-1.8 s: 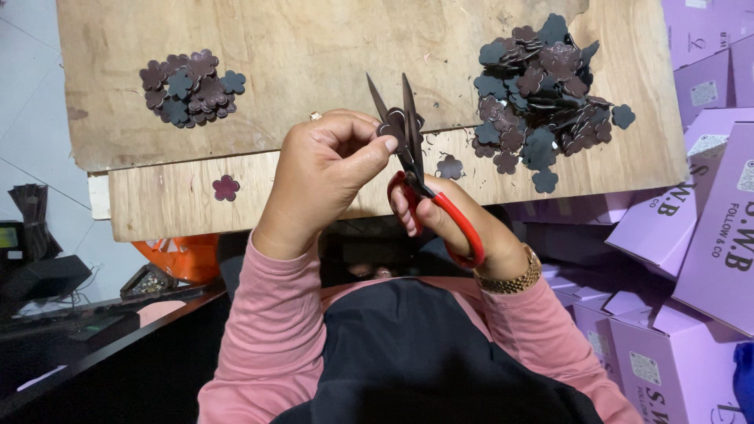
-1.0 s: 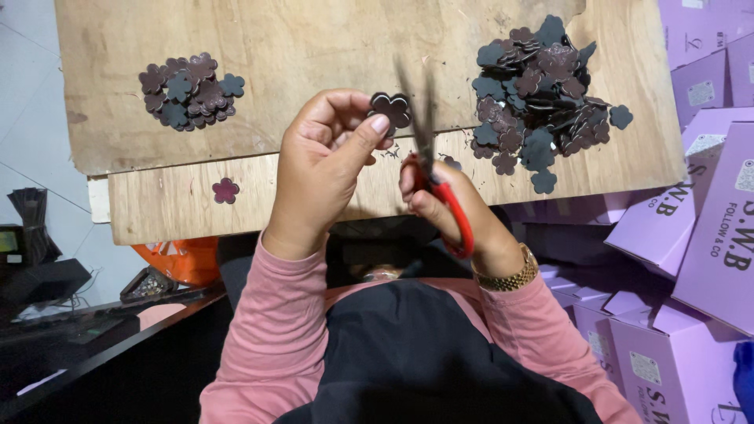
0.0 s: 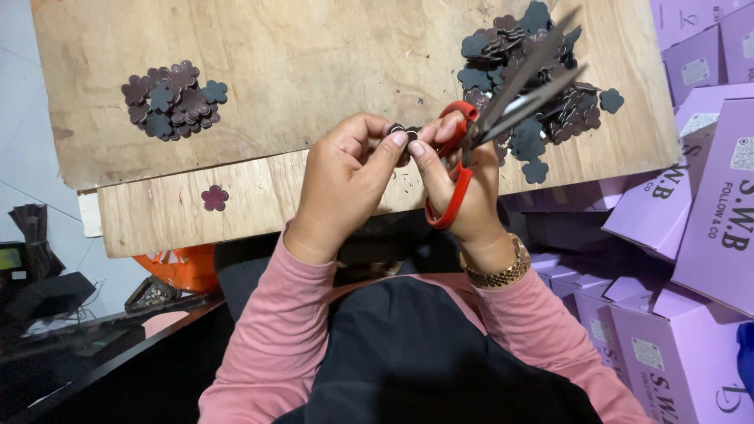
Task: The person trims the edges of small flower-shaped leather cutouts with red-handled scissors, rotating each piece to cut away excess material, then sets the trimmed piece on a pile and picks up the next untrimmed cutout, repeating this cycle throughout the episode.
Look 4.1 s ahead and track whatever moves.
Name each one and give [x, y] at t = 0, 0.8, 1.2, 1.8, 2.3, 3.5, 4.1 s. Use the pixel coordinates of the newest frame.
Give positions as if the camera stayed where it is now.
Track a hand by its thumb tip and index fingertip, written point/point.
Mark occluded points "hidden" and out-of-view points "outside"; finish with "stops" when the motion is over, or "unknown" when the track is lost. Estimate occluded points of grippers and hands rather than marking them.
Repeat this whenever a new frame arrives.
red-handled scissors: [474, 135] [478, 140] [500, 135] [468, 124] [392, 166] [396, 167] [441, 140]
dark brown leather flower cutout: [403, 139] [394, 139] [407, 139] [376, 125] [365, 120] [378, 126] [382, 129]
left hand: [402, 140]/[403, 141] [397, 141]/[399, 143] [409, 152]/[412, 142] [374, 134]/[385, 123] [361, 135]/[343, 89] [376, 141]/[355, 100] [375, 141]/[366, 134]
right hand: [416, 149]/[438, 136] [410, 155]/[433, 138] [427, 149]/[448, 133] [413, 153]/[425, 144] [375, 211]/[372, 183] [387, 198]/[381, 196] [401, 167]/[397, 159]

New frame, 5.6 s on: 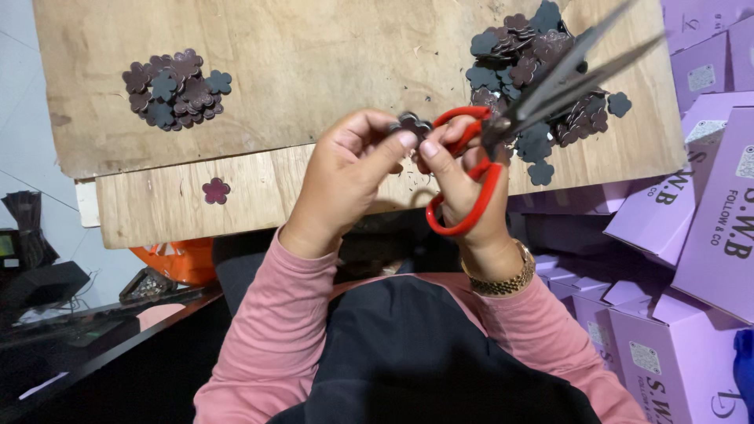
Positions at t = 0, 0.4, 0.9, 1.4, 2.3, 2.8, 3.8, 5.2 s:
red-handled scissors: [500, 128] [419, 150] [400, 166] [404, 166] [401, 164] [398, 174] [399, 173] [520, 121]
dark brown leather flower cutout: [411, 127] [374, 108] [379, 115] [386, 116] [386, 110] [381, 125] [384, 125] [399, 135]
left hand: [406, 135]/[406, 126] [366, 118]/[367, 99] [369, 128]/[359, 112] [376, 129]/[366, 118] [376, 127]/[379, 134] [370, 141]/[368, 151] [374, 142]/[372, 149] [390, 137]/[398, 139]
right hand: [428, 148]/[444, 138] [387, 184]/[391, 156] [382, 202]/[378, 182] [385, 200]/[388, 192] [403, 194]/[384, 202] [406, 207]/[390, 216] [407, 202]/[395, 217] [449, 140]/[462, 131]

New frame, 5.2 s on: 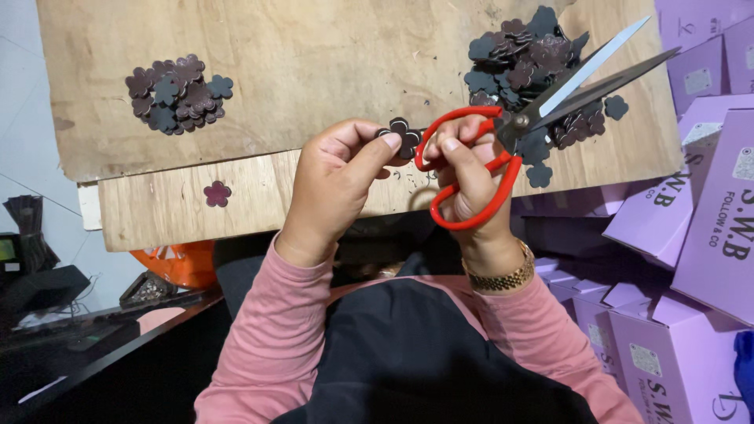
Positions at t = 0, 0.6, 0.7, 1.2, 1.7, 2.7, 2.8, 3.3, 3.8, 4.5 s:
red-handled scissors: [518, 124] [497, 135] [508, 138] [424, 148] [403, 173] [404, 170] [403, 170] [407, 166] [403, 177] [402, 177]
dark brown leather flower cutout: [399, 138] [401, 150] [406, 147] [380, 113] [381, 120] [386, 125] [386, 125] [395, 115] [383, 127] [384, 129]
left hand: [391, 140]/[399, 141] [406, 157]/[402, 135] [409, 154]/[406, 139] [375, 126]/[375, 106] [371, 134]/[363, 121] [376, 138]/[366, 124] [376, 138]/[366, 124] [383, 136]/[386, 144] [371, 142]/[371, 153] [370, 145]/[372, 155]
right hand: [449, 143]/[462, 133] [427, 153]/[445, 141] [432, 150]/[447, 140] [393, 183]/[396, 175] [384, 213]/[378, 183] [397, 202]/[398, 206] [395, 198]/[397, 206] [400, 194]/[390, 200] [404, 212]/[394, 216] [415, 203]/[403, 221]

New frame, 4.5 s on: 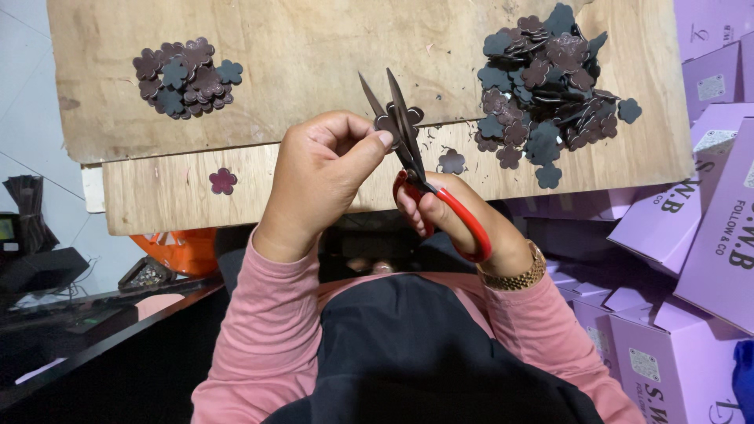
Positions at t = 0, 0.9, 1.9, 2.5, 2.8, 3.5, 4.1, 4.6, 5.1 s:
red-handled scissors: [415, 171] [412, 165] [522, 145] [536, 126] [514, 133] [429, 164] [427, 167] [423, 167] [420, 172]
dark brown leather flower cutout: [398, 121] [401, 119] [428, 142] [415, 134] [416, 138] [404, 133] [412, 134] [407, 138] [407, 140]
left hand: [383, 137]/[384, 147] [391, 129]/[386, 124] [421, 143]/[429, 150] [413, 142]/[419, 136] [418, 152]/[412, 134] [398, 130]/[391, 125] [406, 135]/[392, 130] [409, 136]/[388, 125] [410, 136]/[381, 130]
right hand: [429, 198]/[413, 217] [412, 202]/[406, 206] [443, 158]/[467, 144] [463, 145]/[477, 139] [446, 150]/[459, 137] [404, 205]/[394, 169] [406, 204]/[395, 169] [405, 202]/[390, 163] [408, 204]/[385, 160]

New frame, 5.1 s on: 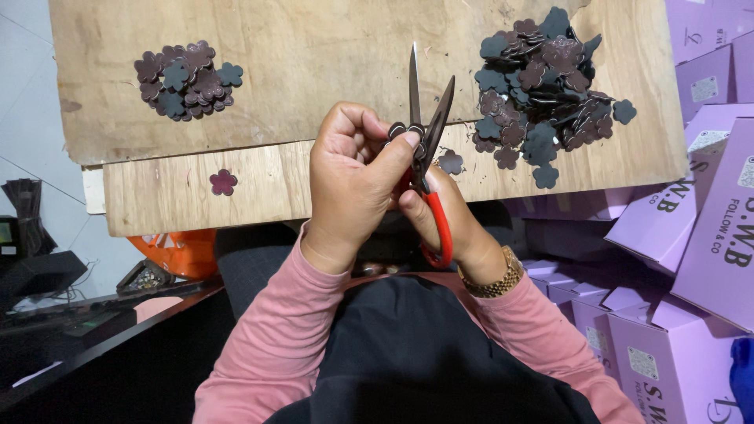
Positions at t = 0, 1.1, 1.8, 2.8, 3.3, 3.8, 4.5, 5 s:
red-handled scissors: [419, 171] [419, 169] [417, 169] [409, 165] [407, 165] [406, 165] [405, 169] [407, 177]
dark brown leather flower cutout: [406, 139] [404, 137] [400, 136] [375, 127] [371, 123] [370, 119] [375, 129] [381, 130]
left hand: [409, 136]/[381, 130] [406, 133]/[376, 128] [403, 136]/[373, 129] [385, 135]/[365, 98] [384, 131]/[362, 86] [379, 131]/[355, 80] [380, 138]/[354, 79] [385, 141]/[361, 82]
right hand: [407, 201]/[385, 160] [415, 204]/[387, 185] [413, 197]/[391, 189] [403, 199]/[400, 206] [400, 199]/[398, 205] [397, 199]/[397, 207] [404, 206]/[395, 206] [420, 213]/[387, 209]

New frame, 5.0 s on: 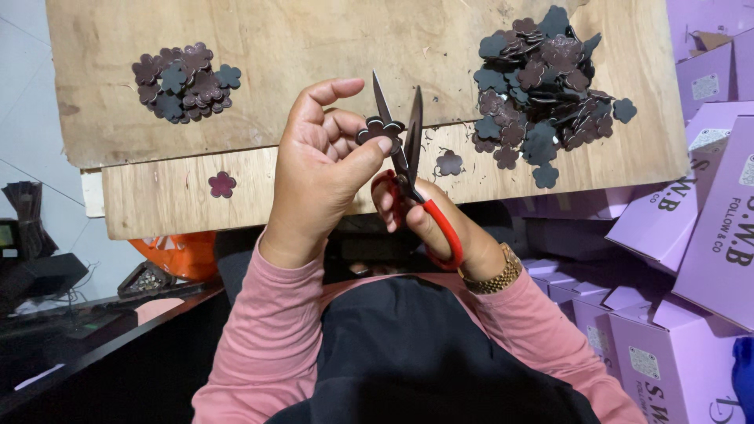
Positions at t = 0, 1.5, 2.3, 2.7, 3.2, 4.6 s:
red-handled scissors: [406, 179] [409, 174] [435, 155] [487, 135] [502, 124] [496, 136]
dark brown leather flower cutout: [381, 132] [384, 127] [379, 125] [403, 139] [401, 142] [403, 147]
left hand: [384, 143]/[360, 84] [386, 141]/[354, 77] [369, 135]/[345, 78] [398, 147]/[379, 92] [399, 148]/[389, 102] [387, 139]/[393, 124]
right hand: [420, 215]/[387, 211] [417, 211]/[398, 206] [415, 185]/[403, 181] [416, 160]/[432, 146] [446, 138]/[459, 130] [416, 156]/[434, 143]

